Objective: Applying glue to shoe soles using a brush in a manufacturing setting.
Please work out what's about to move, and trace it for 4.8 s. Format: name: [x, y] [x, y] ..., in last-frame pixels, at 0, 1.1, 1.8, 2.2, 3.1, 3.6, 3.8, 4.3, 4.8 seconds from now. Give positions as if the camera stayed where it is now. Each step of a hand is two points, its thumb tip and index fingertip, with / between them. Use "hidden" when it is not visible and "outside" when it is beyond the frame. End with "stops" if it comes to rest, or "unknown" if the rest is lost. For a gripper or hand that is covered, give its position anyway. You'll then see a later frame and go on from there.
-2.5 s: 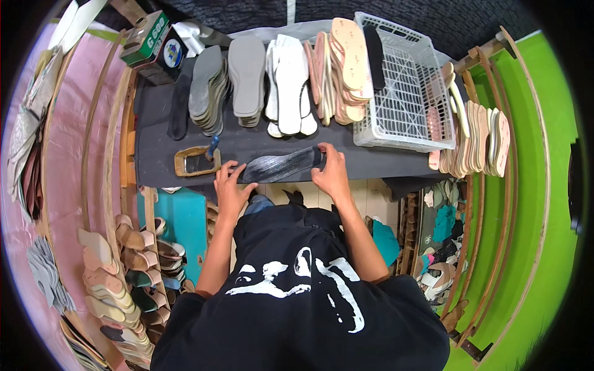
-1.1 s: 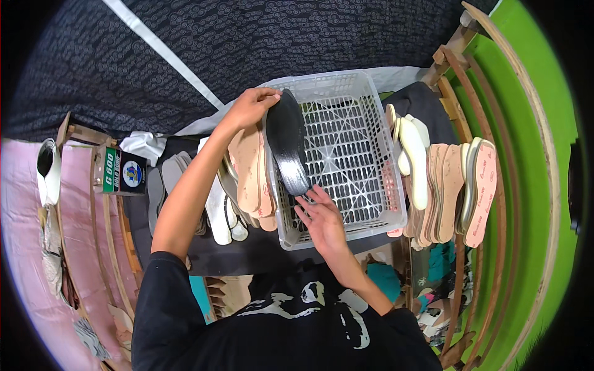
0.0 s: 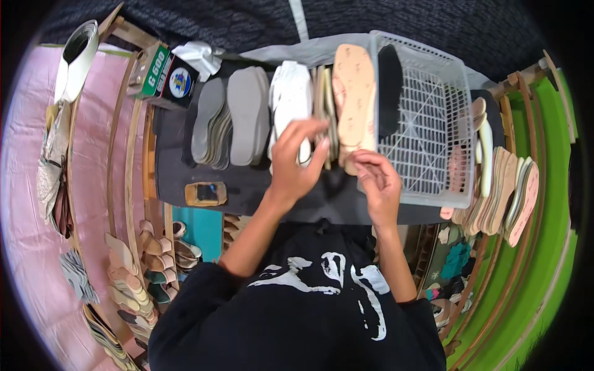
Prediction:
black shoe sole: [190, 133] [191, 136] [196, 131] [190, 131] [287, 214] [277, 198] [271, 201] stops
left hand: [329, 144]/[328, 126] [191, 162]/[193, 155] [180, 157]/[189, 148] [170, 154]/[184, 146] [228, 213]/[248, 206] [240, 211]/[245, 200] [225, 214]/[225, 205] [215, 205]/[203, 178] [216, 204]/[205, 179]
right hand: [360, 173]/[357, 158] [189, 170]/[197, 149] [193, 159]/[205, 145] [192, 154]/[198, 142] [328, 223]/[336, 192] [316, 211]/[319, 189] [289, 211]/[288, 193] [222, 190]/[225, 186] [217, 193]/[220, 191]

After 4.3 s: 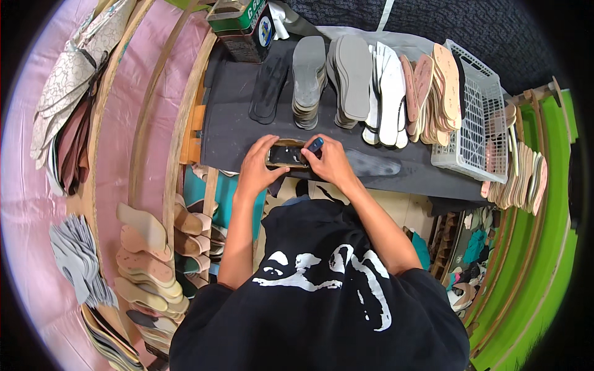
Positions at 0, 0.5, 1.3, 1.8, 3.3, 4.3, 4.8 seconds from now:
blue-handled glue brush: [313, 147] [314, 149] [380, 175] [384, 169] [408, 169] [410, 177] [406, 180]
left hand: [286, 170]/[276, 138] [288, 170]/[279, 138] [339, 184]/[340, 155] [332, 185]/[333, 166] [332, 182]/[333, 163] [330, 182]/[334, 163] [332, 183]/[341, 164]
right hand: [304, 152]/[308, 148] [306, 152]/[310, 150] [370, 168]/[376, 168] [370, 170]/[373, 170] [388, 169]/[391, 169] [399, 174]/[401, 174] [394, 179]/[397, 177]

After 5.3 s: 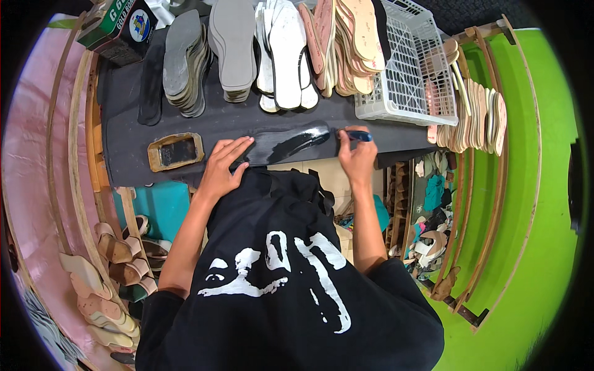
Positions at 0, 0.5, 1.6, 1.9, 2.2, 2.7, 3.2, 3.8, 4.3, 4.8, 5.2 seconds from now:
blue-handled glue brush: [353, 135] [348, 134] [338, 124] [326, 132] [295, 145] [296, 164] [313, 151] [326, 129] [312, 128] [303, 135] [300, 134]
left hand: [245, 165]/[252, 138] [249, 164]/[252, 131] [242, 172]/[236, 149] stops
right hand: [340, 136]/[343, 135] [339, 129]/[342, 129] [328, 121]/[331, 122] [318, 129]/[322, 130] [290, 140]/[295, 139] [299, 160]/[297, 153] [307, 146]/[312, 146] [311, 127]/[315, 129] [297, 127]/[300, 129] [290, 134]/[292, 135] [287, 138]/[290, 136]

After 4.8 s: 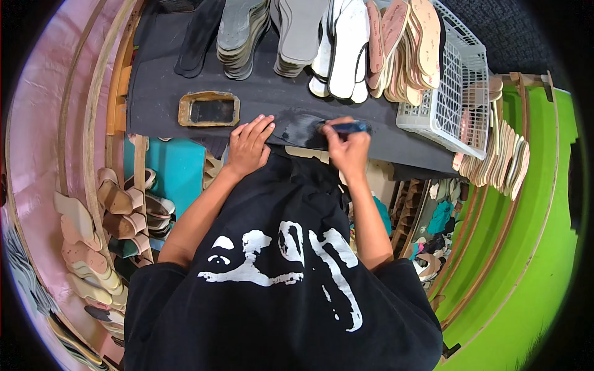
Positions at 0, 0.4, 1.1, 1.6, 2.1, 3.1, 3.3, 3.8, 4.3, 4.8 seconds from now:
black shoe sole: [314, 130] [312, 130] [319, 129] [320, 128] [319, 128] [327, 128] [310, 127] [327, 130] [338, 131] [312, 128]
blue-handled glue brush: [344, 127] [341, 125] [316, 147] [315, 153] [321, 135] [305, 135] [319, 109] [300, 140] [303, 128] [318, 128]
right hand: [331, 123]/[333, 125] [327, 126]/[330, 125] [310, 144]/[312, 141] [314, 148]/[311, 142] [311, 133]/[314, 130] [299, 130]/[302, 127] [306, 117]/[308, 114] [295, 132]/[297, 129] [295, 134]/[295, 129] [303, 135]/[305, 132]

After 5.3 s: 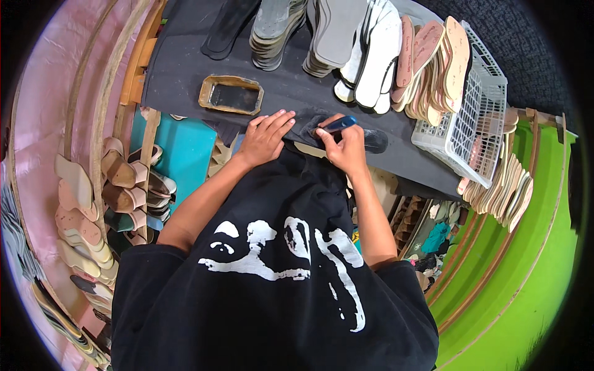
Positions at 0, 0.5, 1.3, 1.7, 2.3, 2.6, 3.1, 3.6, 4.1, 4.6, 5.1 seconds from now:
black shoe sole: [325, 130] [335, 132] [348, 137] [359, 139] [356, 137] [351, 137] [329, 132] [326, 133] [321, 138] [326, 134] [330, 132]
blue-handled glue brush: [334, 126] [328, 140] [309, 131] [323, 111] [322, 120] [316, 125] [328, 117] [322, 118] [327, 115] [345, 118] [346, 113]
left hand: [279, 140]/[294, 121] [278, 140]/[293, 122] [279, 139]/[294, 121] [280, 140]/[294, 121] [280, 140]/[294, 121] [280, 140]/[293, 121] [280, 140]/[294, 121] [279, 140]/[293, 123] [290, 150]/[290, 130] [291, 143]/[291, 127] [300, 132]/[305, 108]
right hand: [319, 133]/[324, 131] [315, 144]/[319, 143] [308, 128]/[311, 124] [310, 120]/[314, 118] [307, 129]/[312, 127] [305, 135]/[310, 130] [311, 128]/[316, 125] [310, 123]/[316, 121] [316, 117]/[321, 116] [327, 117]/[332, 115] [331, 113]/[335, 113]

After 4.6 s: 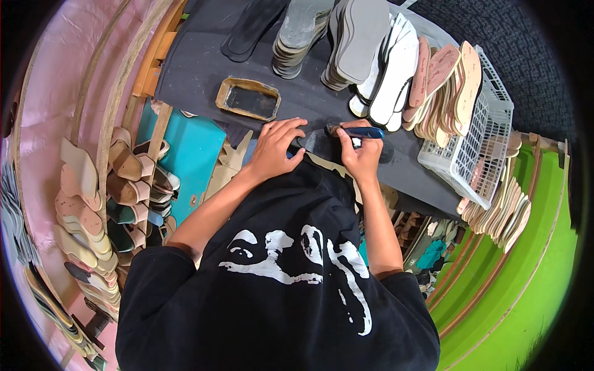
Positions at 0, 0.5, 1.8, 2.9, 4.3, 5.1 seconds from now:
black shoe sole: [336, 146] [341, 145] [324, 145] [322, 145] [361, 149] [361, 149]
blue-handled glue brush: [356, 132] [357, 127] [330, 124] [331, 126] [402, 157] [339, 119]
left hand: [301, 152]/[302, 136] [311, 141]/[317, 118] [289, 145]/[307, 127] [293, 149]/[301, 135] [289, 148]/[304, 121] [287, 146]/[291, 135]
right hand: [340, 129]/[344, 128] [344, 126]/[347, 125] [321, 128]/[326, 125] [318, 127]/[322, 124] [386, 146]/[388, 149] [323, 120]/[328, 118]

